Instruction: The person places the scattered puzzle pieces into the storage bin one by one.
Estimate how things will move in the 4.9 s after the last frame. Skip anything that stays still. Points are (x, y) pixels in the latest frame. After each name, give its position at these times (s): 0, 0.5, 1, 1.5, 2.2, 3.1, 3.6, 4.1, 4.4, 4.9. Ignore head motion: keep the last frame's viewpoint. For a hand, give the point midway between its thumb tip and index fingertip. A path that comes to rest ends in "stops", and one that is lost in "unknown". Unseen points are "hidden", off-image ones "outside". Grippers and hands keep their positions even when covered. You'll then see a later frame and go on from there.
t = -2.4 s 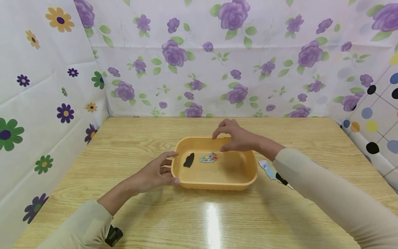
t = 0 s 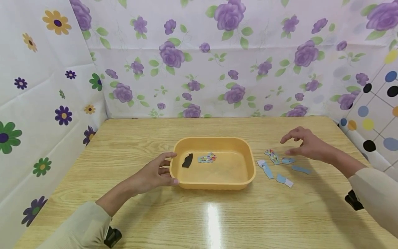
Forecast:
narrow light blue puzzle piece: (301, 169) (301, 169) (301, 169) (301, 169) (301, 169) (300, 170) (300, 170) (302, 166) (300, 159) (294, 151)
right hand: (278, 147) (288, 154) (294, 160) (298, 166) (299, 168) (299, 169) (299, 169) (302, 165) (301, 158) (293, 150)

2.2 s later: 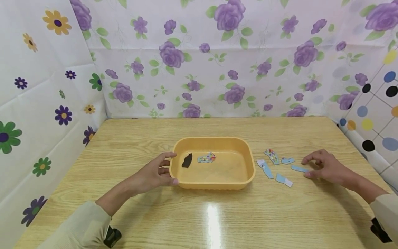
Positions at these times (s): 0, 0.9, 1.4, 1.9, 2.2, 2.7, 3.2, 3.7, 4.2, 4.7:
narrow light blue puzzle piece: (300, 169) (299, 170) (299, 170) (302, 166) (300, 159) (294, 150) (275, 143) (262, 139) (247, 140) (237, 143)
right hand: (298, 168) (299, 169) (298, 169) (301, 165) (300, 158) (292, 150) (275, 142) (263, 138) (248, 139) (237, 141)

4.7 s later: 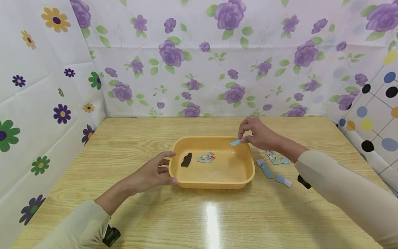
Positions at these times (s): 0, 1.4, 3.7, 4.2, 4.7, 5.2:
narrow light blue puzzle piece: (236, 142) (219, 152) (220, 161) stops
right hand: (237, 141) (220, 149) (248, 137) (259, 139) (266, 146) (268, 152)

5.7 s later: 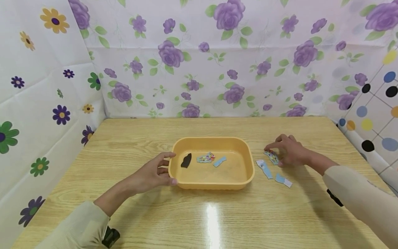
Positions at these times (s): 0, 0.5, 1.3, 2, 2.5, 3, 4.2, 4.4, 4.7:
colorful patterned puzzle piece: (272, 157) (273, 157) (273, 157) (271, 153) (271, 146) (264, 140) (235, 153) (233, 154) (233, 156)
right hand: (268, 156) (267, 156) (267, 156) (266, 153) (266, 146) (259, 140) (230, 154) (228, 156) (227, 158)

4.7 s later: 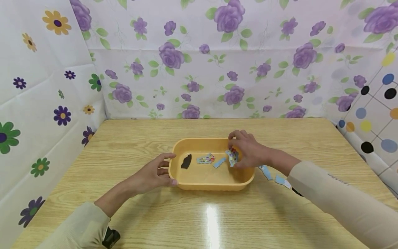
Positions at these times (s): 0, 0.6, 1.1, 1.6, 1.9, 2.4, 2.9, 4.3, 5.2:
colorful patterned puzzle piece: (233, 157) (232, 168) stops
short light blue puzzle piece: (287, 162) (287, 162) (287, 162) (287, 162) (287, 162) (287, 162) (287, 162) (288, 162) (281, 150)
right hand: (227, 159) (229, 155) (237, 146) (247, 143) (255, 143) (267, 147) (276, 153) (285, 163) (281, 152)

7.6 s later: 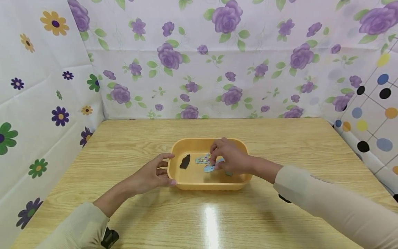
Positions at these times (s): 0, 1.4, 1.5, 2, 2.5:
short light blue puzzle piece: (210, 168) (200, 181) stops
right hand: (211, 167) (220, 159) (221, 159) (237, 152) (252, 154)

